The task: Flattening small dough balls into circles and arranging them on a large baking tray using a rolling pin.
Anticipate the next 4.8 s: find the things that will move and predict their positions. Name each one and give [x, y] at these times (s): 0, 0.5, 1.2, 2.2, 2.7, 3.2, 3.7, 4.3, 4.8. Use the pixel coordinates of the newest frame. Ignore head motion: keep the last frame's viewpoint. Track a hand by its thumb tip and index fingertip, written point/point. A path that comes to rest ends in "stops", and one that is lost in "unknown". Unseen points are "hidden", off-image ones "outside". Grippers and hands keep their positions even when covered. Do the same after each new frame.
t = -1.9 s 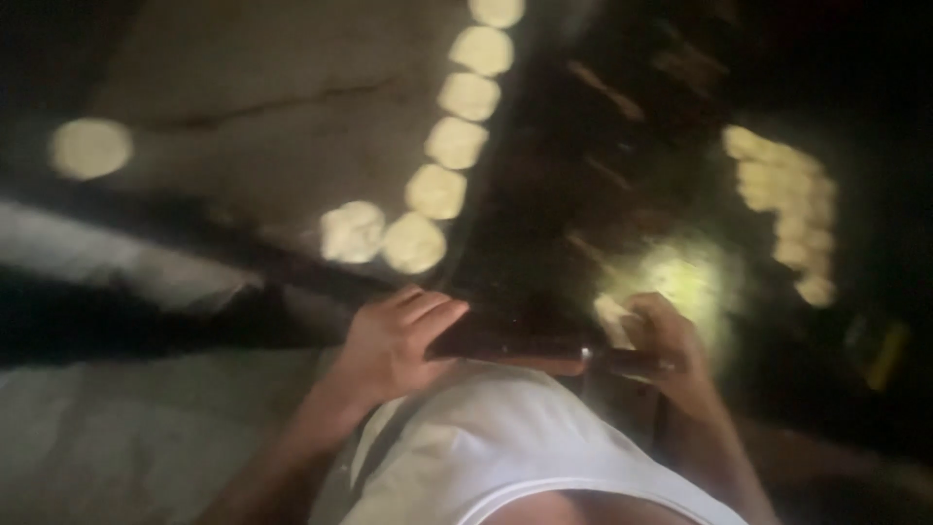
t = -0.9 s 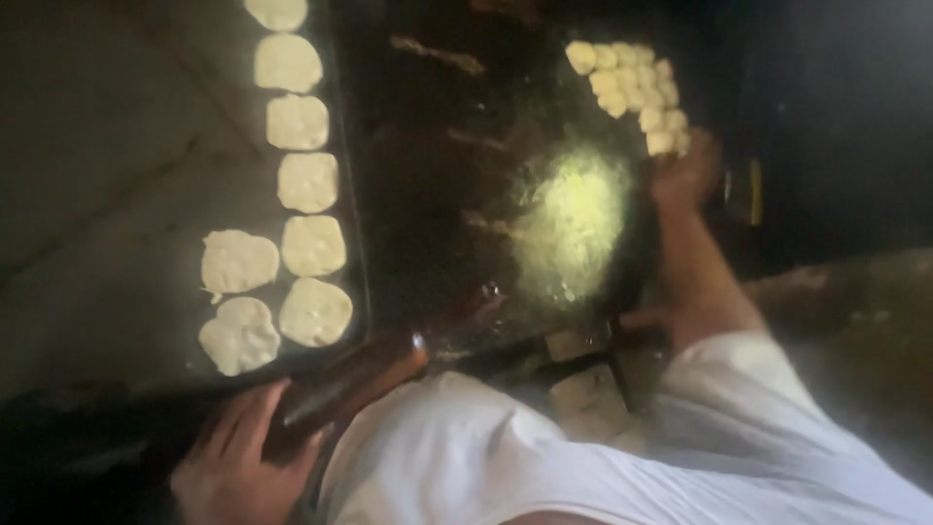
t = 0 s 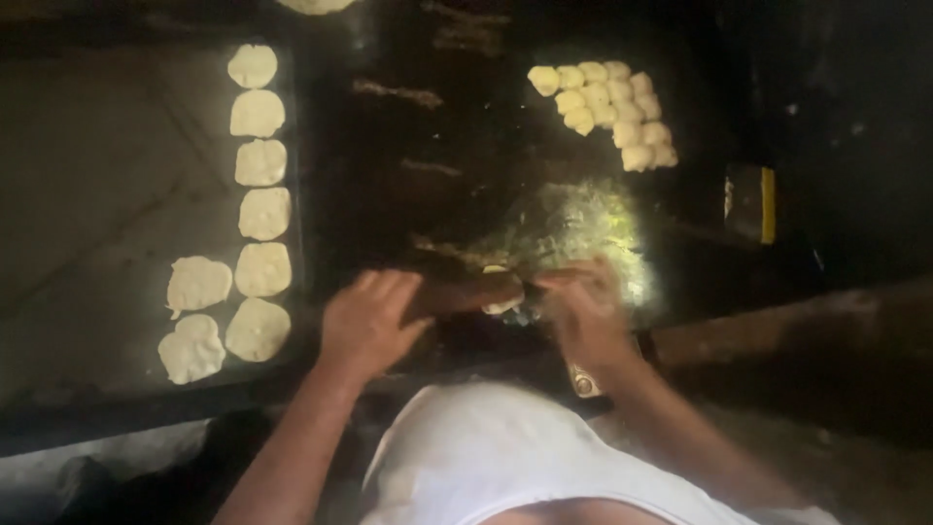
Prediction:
wooden rolling pin: [459, 296] [487, 306] [313, 420] [316, 378] [369, 304] [461, 268] [500, 305] [349, 424] [287, 458]
dough piece: [501, 292] [501, 292] [284, 298] [236, 217] stops
dough piece: [636, 157] [636, 157] [636, 157] [636, 157] [544, 233] [510, 275] [510, 275] [467, 342] [202, 231]
left hand: [426, 318]/[411, 268] [449, 331]/[451, 277] [280, 461]/[242, 412] [285, 420]/[250, 372] [351, 345]/[313, 305] [428, 287]/[412, 242] [451, 324]/[457, 272] [324, 465]/[285, 416] [257, 509]/[216, 458]
right hand: [541, 295]/[532, 272] [555, 277]/[546, 254] [338, 267]/[326, 253] [450, 197]/[445, 178] [563, 244]/[561, 209] [533, 293]/[529, 279] [596, 277]/[589, 270] [486, 316]/[485, 308] [296, 241]/[264, 232]

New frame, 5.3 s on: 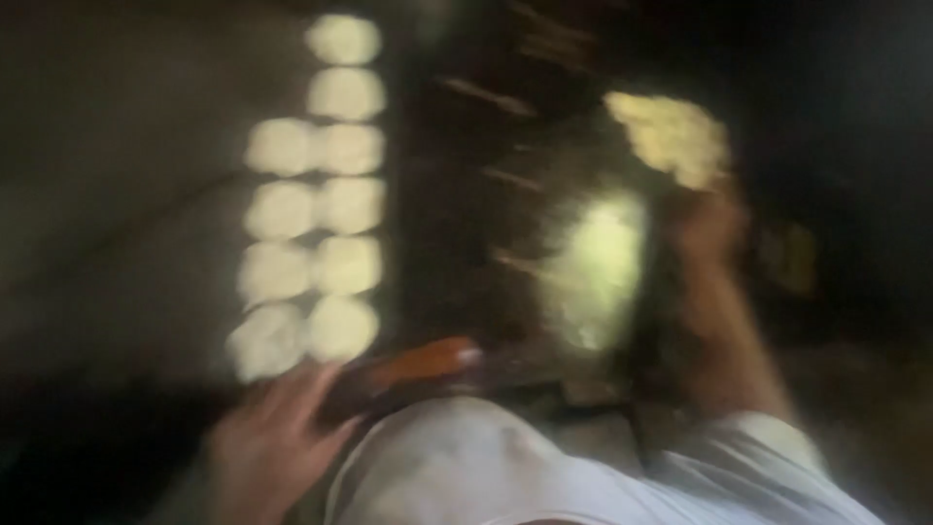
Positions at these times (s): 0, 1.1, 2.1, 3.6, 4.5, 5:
wooden rolling pin: [401, 375] [616, 261] [494, 376] [516, 294] [608, 275] [561, 377]
dough piece: [821, 200] [821, 200] [602, 298] [369, 91] stops
dough piece: [736, 146] [736, 146] [736, 146] [663, 279] [644, 252] [650, 300]
left hand: [375, 414]/[357, 352] [579, 279]/[569, 233] [461, 419]/[442, 364] [489, 335]/[465, 288] [581, 277]/[568, 232] [492, 400]/[515, 336]
right hand: [639, 202]/[626, 189] [730, 244]/[728, 240] [609, 276]/[602, 259] [676, 291]/[679, 253] [720, 256]/[715, 247] [658, 308]/[667, 299]

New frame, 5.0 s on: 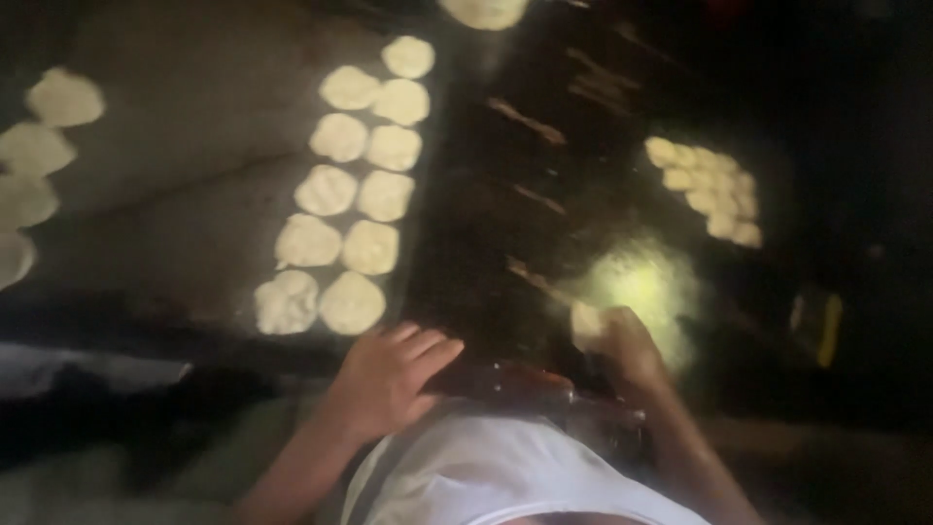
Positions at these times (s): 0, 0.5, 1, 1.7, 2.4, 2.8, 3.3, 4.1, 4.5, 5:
wooden rolling pin: [499, 385] [361, 342] [338, 333] [443, 285] [557, 299] [516, 403] [354, 469] [272, 468] [258, 443] [322, 396]
dough piece: [586, 324] [387, 41] [332, 66] stops
dough piece: [676, 179] [676, 179] [676, 179] [564, 310] [557, 333] [563, 336] [310, 334] [139, 400] [152, 357] [152, 357]
dough piece: [660, 152] [660, 152] [660, 152] [660, 152] [660, 152] [660, 152] [660, 152] [660, 152] [660, 152] [658, 273]
left hand: [429, 402]/[459, 342] [324, 386]/[292, 330] [292, 380]/[260, 345] [412, 325]/[390, 274] [524, 299]/[519, 256] [466, 409]/[489, 356] [319, 516]/[293, 448] [246, 516]/[206, 465] [242, 490]/[201, 440] [303, 447]/[259, 404]
right hand: [593, 332]/[602, 325] [397, 65]/[388, 30] [553, 115]/[542, 109] [558, 338]/[576, 290] [644, 287]/[644, 281] [576, 331]/[581, 308] [346, 336]/[338, 325] [180, 381]/[134, 353] [419, 280]/[408, 264] [637, 282]/[641, 257]

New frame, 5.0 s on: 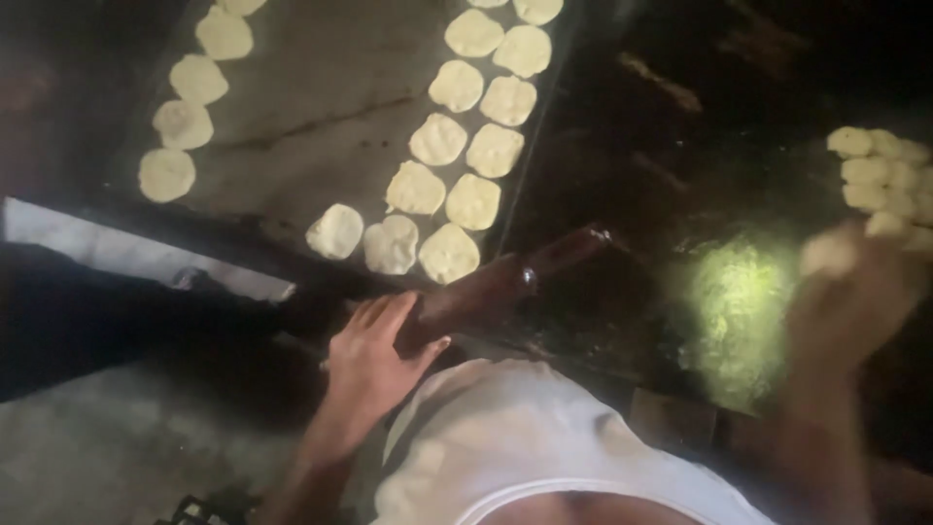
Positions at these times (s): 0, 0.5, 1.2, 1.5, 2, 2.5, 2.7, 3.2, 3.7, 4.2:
wooden rolling pin: [466, 299] [584, 232] [648, 339] [547, 384] [429, 383] [410, 367] [419, 350] [506, 306] [593, 262] [645, 300]
dough piece: [827, 255] [650, 313] [686, 316] [641, 336] [399, 220] [365, 186] stops
dough piece: [881, 262] [881, 262] [881, 262] [881, 262] [881, 262] [881, 262] [881, 262] [758, 302] [664, 317] [371, 146]
left hand: [444, 340]/[414, 292] [544, 263]/[537, 215] [600, 351]/[626, 307] [499, 387]/[525, 335] [385, 413]/[372, 351] [363, 407]/[349, 343] [370, 388]/[368, 321] [474, 337]/[461, 281] [566, 287]/[565, 237] [622, 299]/[630, 248]
right hand: [808, 256]/[813, 233] [616, 360]/[641, 311] [737, 353]/[745, 337] [650, 339]/[660, 331] [427, 227]/[416, 214] [563, 232]/[546, 216] [734, 238]/[717, 225] [752, 315]/[754, 297] [638, 361]/[646, 323] [766, 312]/[759, 298]

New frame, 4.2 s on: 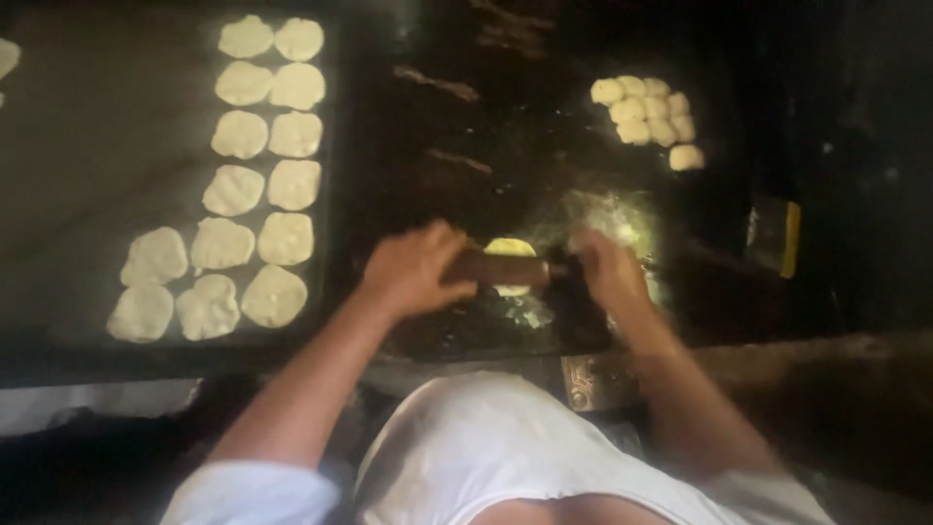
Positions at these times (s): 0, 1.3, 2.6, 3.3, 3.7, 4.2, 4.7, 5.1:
wooden rolling pin: [493, 268] [273, 430] [486, 279] [469, 347] [322, 405] [260, 426] [328, 327] [395, 252]
dough piece: [685, 157] [685, 157] [685, 157] [505, 277] [277, 265] [171, 137] stops
dough piece: [633, 131] [633, 131] [633, 131] [633, 131] [633, 131] [633, 131] [553, 220] [490, 292]
left hand: [468, 275]/[459, 228] [233, 489]/[188, 443] [447, 285]/[437, 240] [417, 366]/[434, 311] [293, 456]/[255, 399] [225, 473]/[185, 429] [300, 369]/[264, 321] [374, 296]/[344, 252]
right hand: [589, 237]/[580, 227] [364, 210]/[341, 200] [573, 258]/[572, 253] [520, 263]/[514, 252] [318, 245]/[312, 234] [394, 160]/[376, 152] [596, 208]/[594, 204] [478, 355]/[472, 292]

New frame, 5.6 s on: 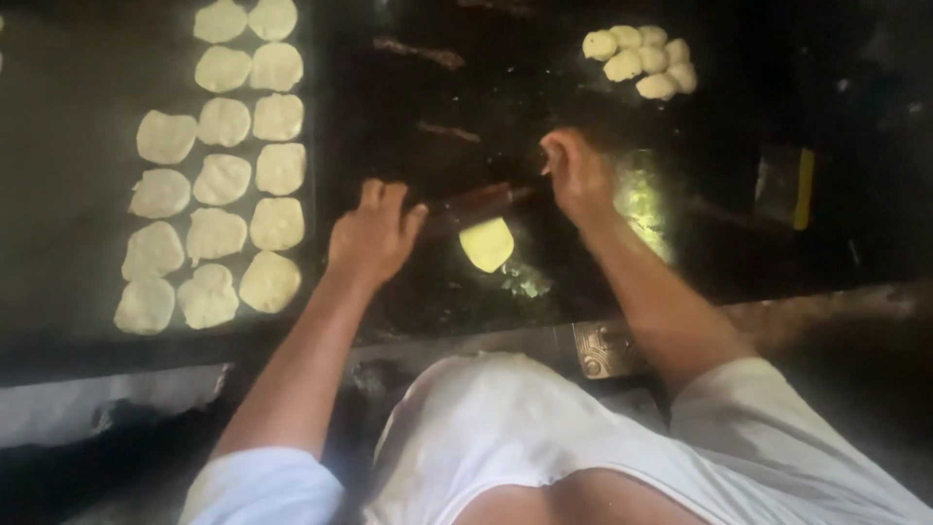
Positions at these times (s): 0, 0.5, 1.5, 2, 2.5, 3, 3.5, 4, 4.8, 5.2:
wooden rolling pin: [459, 209] [469, 330] [303, 430] [308, 345] [392, 222] [487, 250] [404, 362] [287, 383] [301, 344] [336, 298]
dough piece: [487, 244] [490, 257] [155, 125] stops
dough piece: [622, 66] [622, 66] [622, 66] [556, 149] [484, 243] [508, 227] [477, 280] [113, 93] [122, 42] [122, 42]
dough piece: [599, 45] [599, 45] [599, 45] [599, 45] [599, 45] [599, 45] [599, 45] [599, 45] [554, 66] [479, 257]
left hand: [422, 227]/[398, 208] [418, 352]/[429, 293] [278, 483]/[236, 450] [286, 394]/[243, 354] [369, 272]/[337, 233] [454, 274]/[442, 229] [365, 410]/[347, 347] [269, 441]/[206, 391] [285, 389]/[238, 355] [321, 349]/[279, 316]
right hand: [546, 173]/[548, 161] [506, 248]/[499, 212] [402, 115]/[381, 94] [583, 164]/[581, 164] [484, 294]/[479, 249] [579, 222]/[577, 213] [488, 272]/[489, 261] [187, 110]/[157, 87] [574, 80]/[576, 51] [517, 266]/[508, 233]

